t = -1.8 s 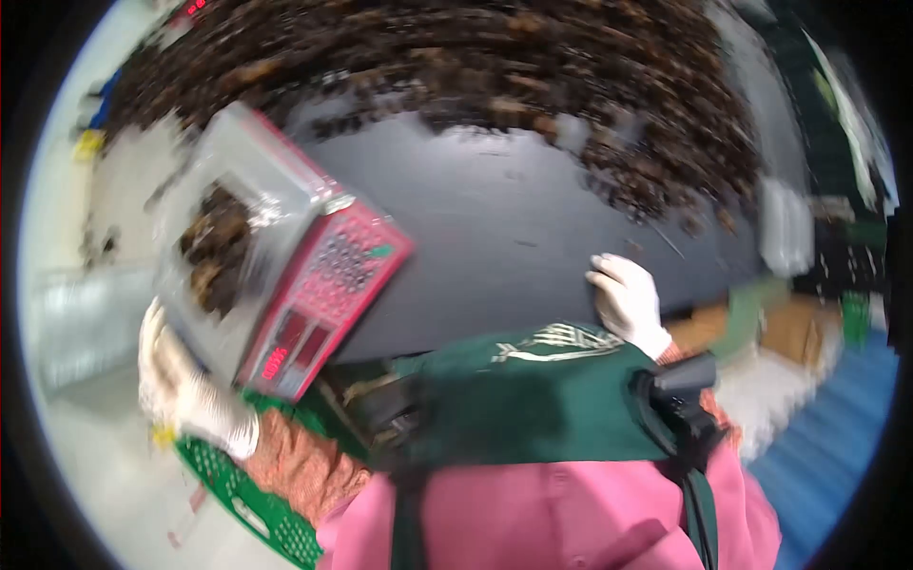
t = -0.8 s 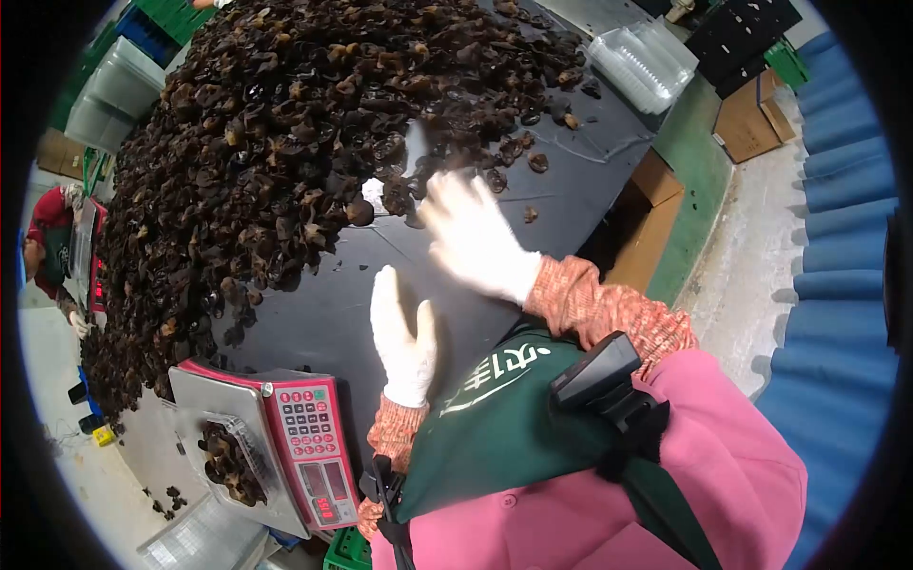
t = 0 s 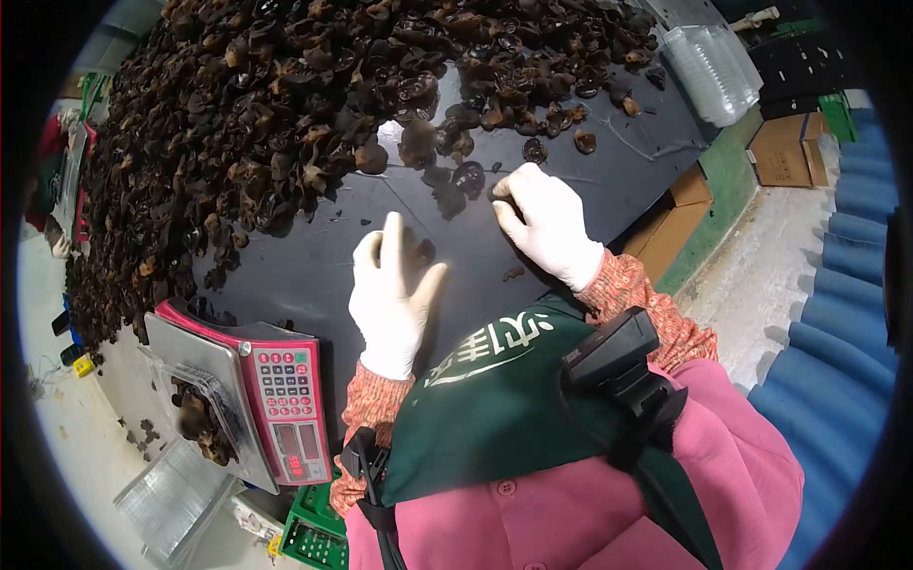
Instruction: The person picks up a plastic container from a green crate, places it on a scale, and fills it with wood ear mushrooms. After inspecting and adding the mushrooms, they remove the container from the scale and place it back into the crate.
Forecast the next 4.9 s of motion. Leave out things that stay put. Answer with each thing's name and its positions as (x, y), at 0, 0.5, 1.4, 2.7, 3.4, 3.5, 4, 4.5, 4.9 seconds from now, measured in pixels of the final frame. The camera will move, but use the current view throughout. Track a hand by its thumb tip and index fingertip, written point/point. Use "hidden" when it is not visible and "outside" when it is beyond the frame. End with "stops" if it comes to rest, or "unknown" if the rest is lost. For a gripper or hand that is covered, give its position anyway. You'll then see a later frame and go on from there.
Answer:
handful of wood ear mushrooms: (421, 254) (413, 293) (443, 309) (440, 314) (424, 311) (421, 300) (425, 311) (344, 351) (191, 386)
left hand: (436, 269)/(393, 217) (397, 275)/(410, 250) (405, 270)/(437, 267) (405, 281)/(435, 265) (388, 282)/(401, 254) (394, 282)/(406, 258) (399, 292)/(412, 268) (293, 336)/(316, 320) (189, 402)/(174, 388)
right hand: (497, 204)/(500, 187) (489, 196)/(482, 186) (424, 149)/(437, 139) (418, 231)/(422, 214) (412, 275)/(400, 262) (414, 249)/(405, 239) (412, 265)/(413, 257) (391, 284)/(344, 283) (420, 260)/(383, 251)

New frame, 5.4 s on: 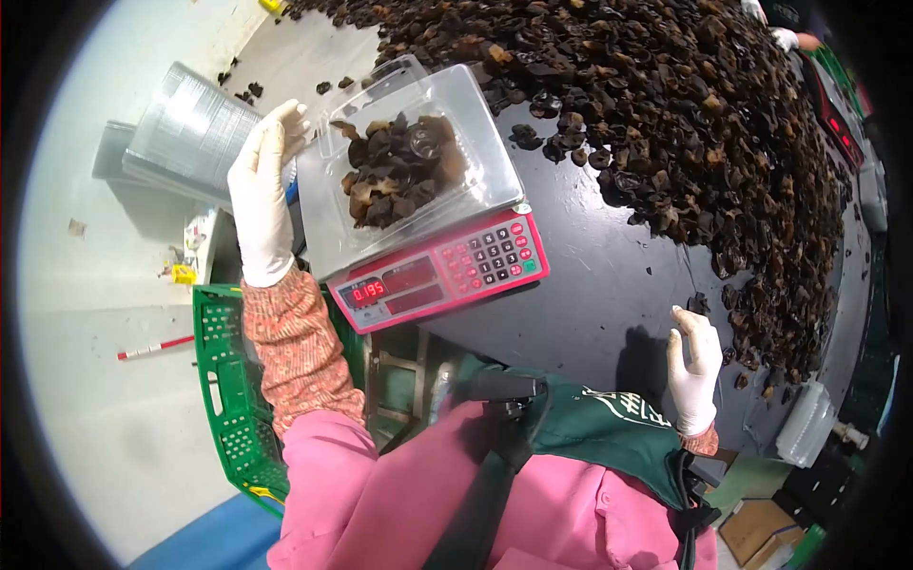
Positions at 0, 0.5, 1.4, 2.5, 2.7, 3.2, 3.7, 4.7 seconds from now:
clear plastic clamshell container: (398, 167) (398, 167) (398, 167) (398, 167) (415, 171) (409, 178) (315, 198) (253, 382)
left hand: (274, 125)/(293, 107) (295, 147)/(299, 129) (356, 105)/(362, 95) (306, 249)/(321, 251) (350, 266)/(379, 266) (353, 251)/(380, 264) (282, 320)/(288, 280) (203, 364)/(196, 371)
right hand: (676, 336)/(676, 313) (641, 326)/(637, 306) (603, 294)/(597, 274) (480, 42)/(468, 47) (417, 38)/(407, 50) (464, 162)/(469, 166) (390, 206)/(383, 202) (629, 212)/(612, 199)

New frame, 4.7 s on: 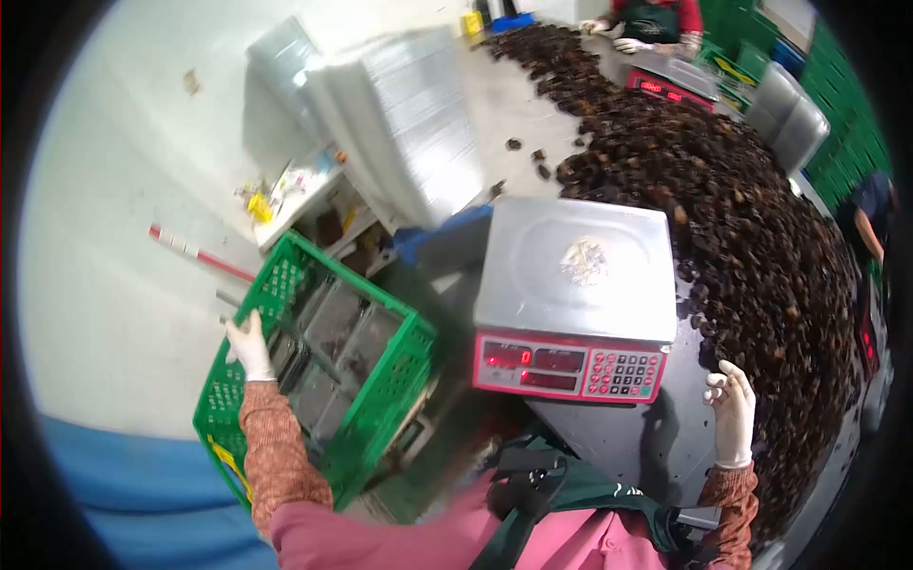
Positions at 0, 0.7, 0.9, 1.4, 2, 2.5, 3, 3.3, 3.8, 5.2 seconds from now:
clear plastic clamshell container: hidden hidden (421, 99) (574, 253) stops
left hand: (255, 312)/(238, 311) (338, 21)/(334, 23) (465, 90)/(460, 81) (614, 355)/(649, 318) (689, 457)/(708, 437) (695, 452)/(709, 432) (697, 456)/(713, 436) (700, 454)/(716, 422) (698, 448)/(717, 418) (720, 431)/(722, 436)
right hand: (732, 375)/(722, 362) (759, 494)/(756, 480) (738, 485)/(738, 473) (632, 465)/(661, 437) (687, 546)/(709, 542) (682, 494)/(711, 482) (722, 547)/(740, 549) (758, 442)/(768, 441) (670, 505)/(689, 490) (722, 491)/(733, 482)

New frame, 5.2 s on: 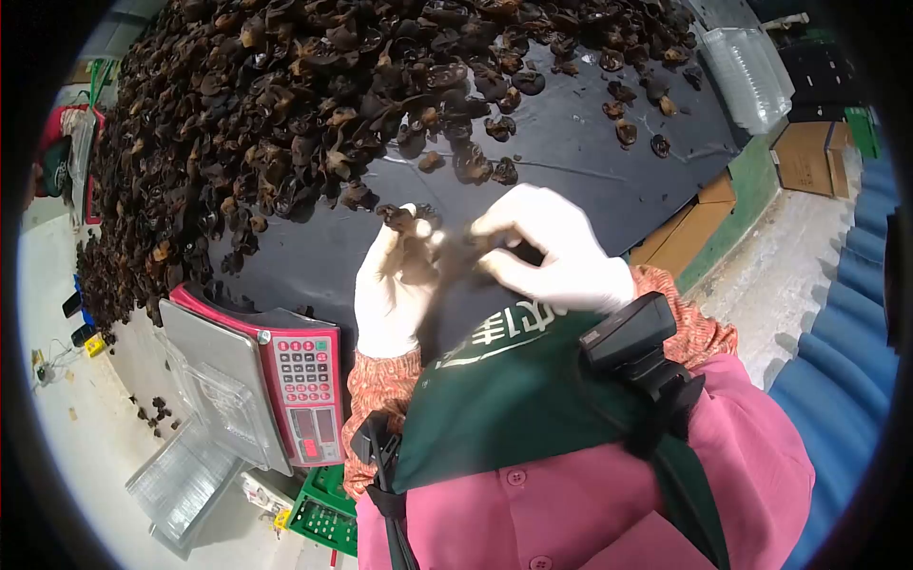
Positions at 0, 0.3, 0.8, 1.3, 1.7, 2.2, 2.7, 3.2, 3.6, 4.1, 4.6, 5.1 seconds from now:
handful of wood ear mushrooms: (411, 245) (408, 258) (393, 279) (435, 317) (443, 335) (449, 329) (453, 317) (458, 305) (462, 305) (516, 294) (522, 287) (524, 283)
round brown wood ear mushroom: (659, 145) (659, 145) (659, 145) (659, 145) (659, 145) (659, 145) (659, 145) (659, 145) (633, 128) hidden hidden hidden
orange-tipped wood ear mushroom: (666, 105) (666, 105) (666, 105) (666, 105) (666, 105) (666, 105) (666, 105) (666, 105) (666, 105) (666, 105) (668, 90) (694, 111)
left hand: (384, 229)/(403, 211) (372, 237)/(396, 215) (354, 259)/(390, 252) (414, 290)/(433, 272) (426, 305)/(442, 289) (420, 289)/(450, 293) (426, 275)/(459, 278) (413, 261)/(454, 275) (423, 268)/(457, 265) (492, 253)/(514, 250) (498, 246)/(524, 242) (500, 241)/(529, 235)
right hand: (489, 260)/(480, 232) (494, 183)/(490, 155) (483, 210)/(469, 189) (476, 239)/(473, 228) (432, 240)/(426, 233) (501, 253)/(495, 231) (508, 199)/(490, 171) (651, 175)/(661, 155) (639, 140)/(645, 128) (649, 156)/(653, 138) (675, 90)/(676, 84) (705, 110)/(694, 111)

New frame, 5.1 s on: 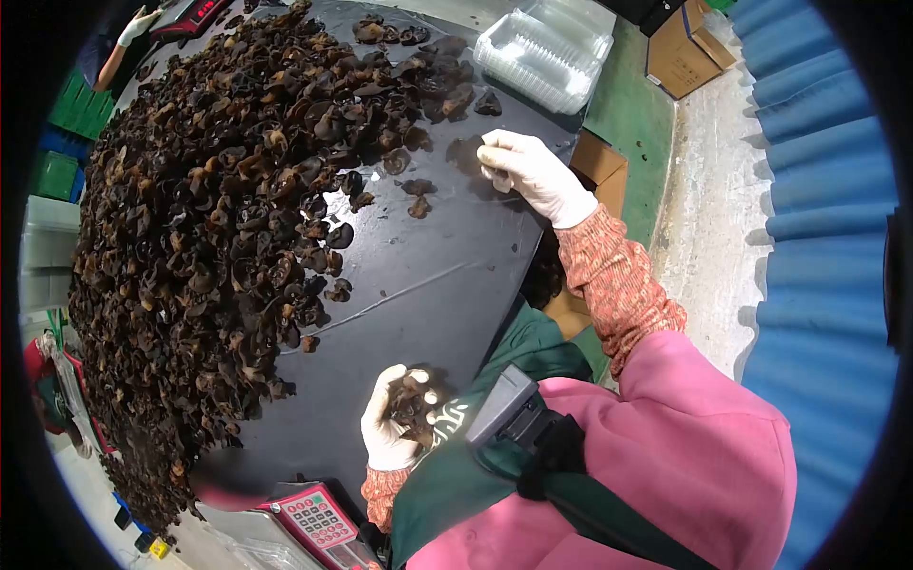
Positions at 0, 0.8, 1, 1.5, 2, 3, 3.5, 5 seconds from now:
handful of wood ear mushrooms: (411, 405) (410, 418) (408, 422) (416, 423) (382, 428) (285, 569) stops
left hand: (374, 385)/(397, 366) (370, 397)/(397, 385) (369, 401)/(396, 386) (380, 399)/(409, 384) (339, 414)/(353, 395) (252, 495)/(228, 483) (212, 317)/(188, 310) (348, 455)/(300, 455)
right hand: (479, 156)/(474, 164) (414, 185)/(435, 152) (404, 218)/(406, 203) (527, 211)/(521, 188) (544, 196)/(554, 170) (341, 300)/(310, 268) (195, 301)/(185, 280) (432, 287)/(408, 286)

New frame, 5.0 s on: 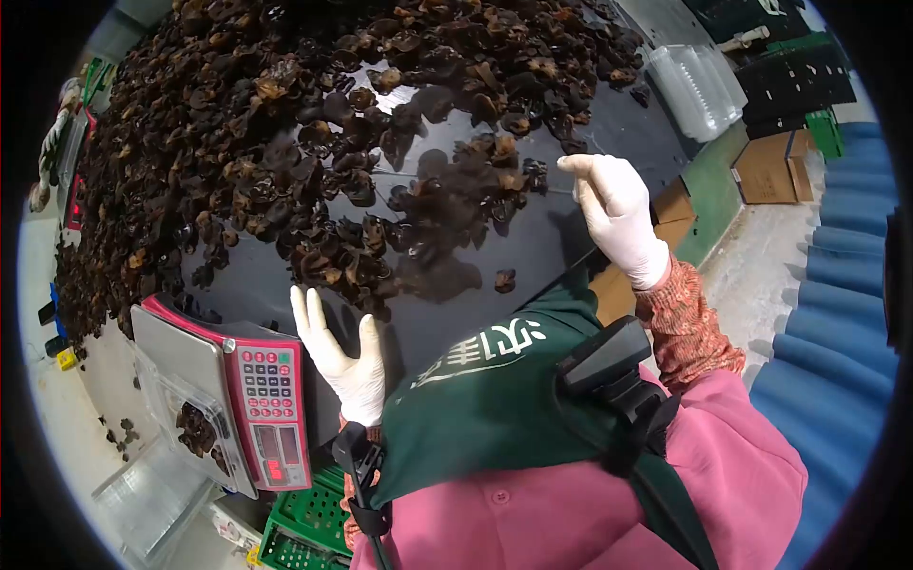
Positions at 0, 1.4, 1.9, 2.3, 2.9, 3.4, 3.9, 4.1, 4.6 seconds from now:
handful of wood ear mushrooms: hidden (409, 363) (411, 362) (416, 361) (401, 356) (384, 370) (370, 372) (376, 378) (379, 369)
left hand: (364, 319)/(314, 289) (385, 329)/(413, 328) (392, 327)/(422, 324) (378, 319)/(425, 313) (381, 333)/(410, 312) (350, 345)/(379, 337) (341, 353)/(366, 337) (348, 356)/(373, 339) (342, 349)/(379, 326)
right hand: (575, 181)/(560, 166) (468, 281)/(458, 264) (498, 267)/(490, 273) (472, 302)/(468, 308) (441, 264)/(440, 268) (412, 297)/(402, 282) (413, 311)/(409, 292) (372, 309)/(371, 296) (388, 273)/(368, 263)

